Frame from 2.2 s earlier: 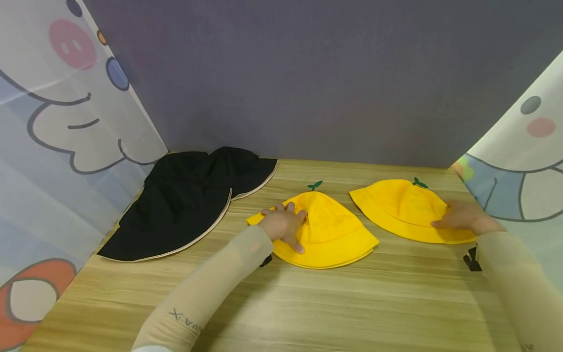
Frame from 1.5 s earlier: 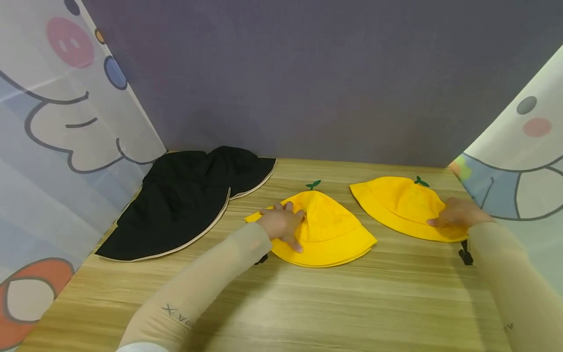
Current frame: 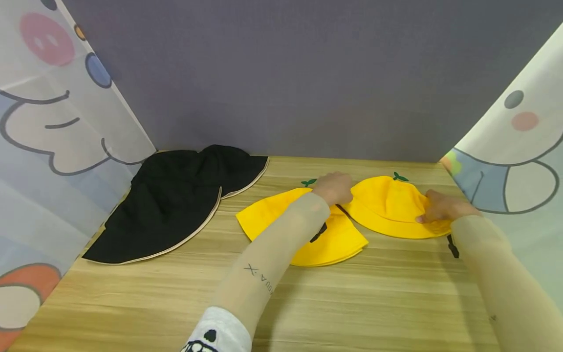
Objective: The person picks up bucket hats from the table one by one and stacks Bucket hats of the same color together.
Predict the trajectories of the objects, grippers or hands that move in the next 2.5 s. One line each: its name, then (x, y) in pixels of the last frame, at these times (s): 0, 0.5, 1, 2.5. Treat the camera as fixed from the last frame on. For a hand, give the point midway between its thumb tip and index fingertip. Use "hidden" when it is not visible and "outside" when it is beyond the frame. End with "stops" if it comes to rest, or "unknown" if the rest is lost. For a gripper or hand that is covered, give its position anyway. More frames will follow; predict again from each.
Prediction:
yellow bucket hat with green sprout: (391, 206) (391, 205) (394, 205) (381, 188)
left hand: (349, 199) (364, 203) (372, 191) (345, 169)
right hand: (428, 211) (427, 212) (430, 213) (415, 198)

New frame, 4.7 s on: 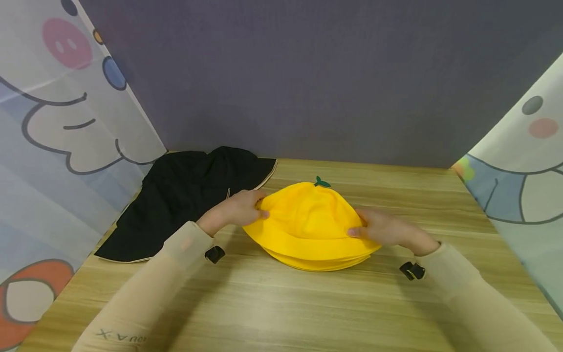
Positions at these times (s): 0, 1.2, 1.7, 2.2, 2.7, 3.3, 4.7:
yellow bucket hat with green sprout: (311, 219) (310, 223) (314, 223) (314, 224) (310, 224) (310, 225) (324, 217)
yellow bucket hat with green sprout: (312, 264) (312, 264) (312, 264) (312, 264) (312, 264) (312, 264) (321, 250)
left hand: (267, 210) (271, 211) (298, 223) (302, 233) unknown
right hand: (349, 229) (344, 230) (342, 229) (347, 224) (321, 233) (320, 235) (344, 226)

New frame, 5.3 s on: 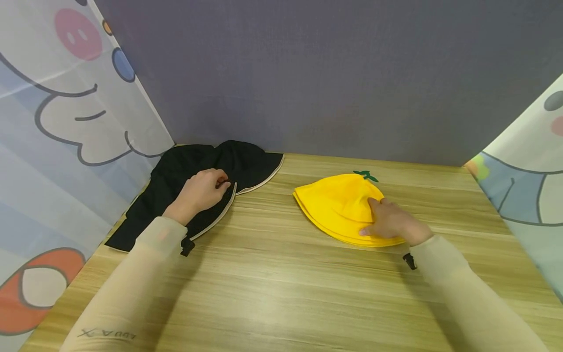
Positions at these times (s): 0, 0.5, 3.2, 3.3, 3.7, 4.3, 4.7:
yellow bucket hat with green sprout: (347, 206) (364, 200) hidden (415, 194) (427, 198) stops
yellow bucket hat with green sprout: (343, 239) (357, 229) hidden (406, 219) hidden hidden hidden
black bucket hat with beige trim: (167, 205) (167, 205) (183, 213) (184, 214) (190, 212) (201, 210) (207, 208)
left hand: (224, 183) (189, 177) (142, 211) (144, 210) (149, 207) (164, 207) (170, 207)
right hand: (367, 217) (381, 210) unknown

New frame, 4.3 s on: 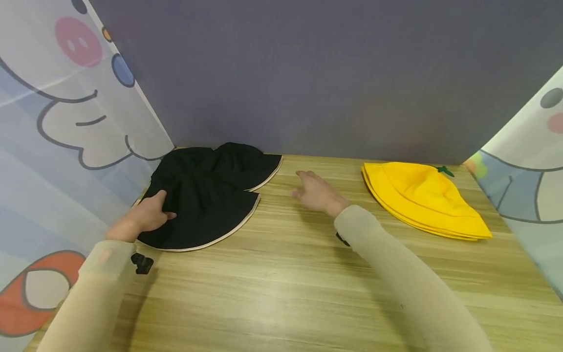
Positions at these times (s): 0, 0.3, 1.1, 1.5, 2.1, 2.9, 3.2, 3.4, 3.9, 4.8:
black bucket hat with beige trim: (196, 210) (202, 209) (211, 209) (229, 211) (252, 209) (284, 209) (297, 214) (304, 218) (312, 228) (316, 233)
left hand: (164, 208) (170, 209) (181, 207) (196, 202) (217, 196) (249, 199) (263, 205) (270, 210) (281, 213) (295, 237)
right hand: (292, 182) (267, 192) (253, 196) (259, 204) (286, 203) (324, 209) (338, 213) (345, 218) (354, 228) (349, 234)

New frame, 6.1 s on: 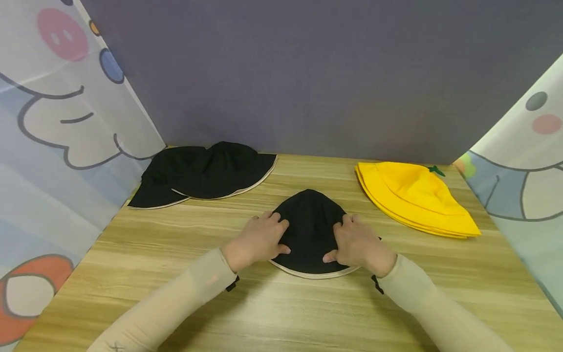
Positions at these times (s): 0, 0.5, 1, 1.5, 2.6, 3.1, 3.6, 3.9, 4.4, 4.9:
black bucket hat with beige trim: (311, 233) (309, 256) stops
black bucket hat with beige trim: (225, 171) (225, 171) (225, 171) (225, 171) (225, 176) (223, 176) (225, 180) (232, 183) (236, 184) (247, 186)
left hand: (288, 241) (266, 214) (233, 192) (205, 172) (185, 184) (187, 180) (190, 182) (193, 184) (198, 192) (207, 195)
right hand: (333, 250) (335, 253) (334, 254) (334, 254) (334, 259) (333, 259) (336, 259) (335, 258) (334, 226) (319, 188)

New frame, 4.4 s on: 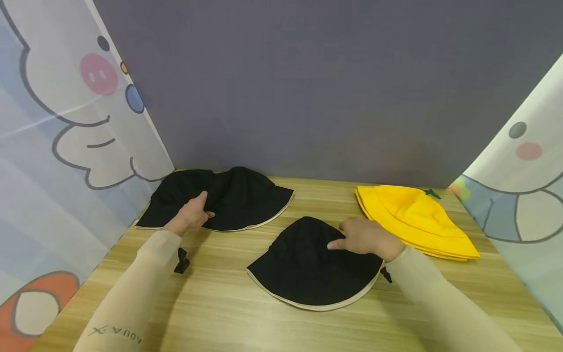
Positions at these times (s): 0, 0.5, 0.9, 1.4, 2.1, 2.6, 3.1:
black bucket hat with beige trim: (244, 199) (254, 202) (256, 201) (257, 202) (262, 194) (266, 184) (276, 185)
left hand: (205, 210) (214, 213) (216, 213) (218, 213) (216, 201) (223, 190) (233, 188)
right hand: (335, 243) (321, 207) (305, 196) (290, 197) (291, 191) (302, 182) (314, 183)

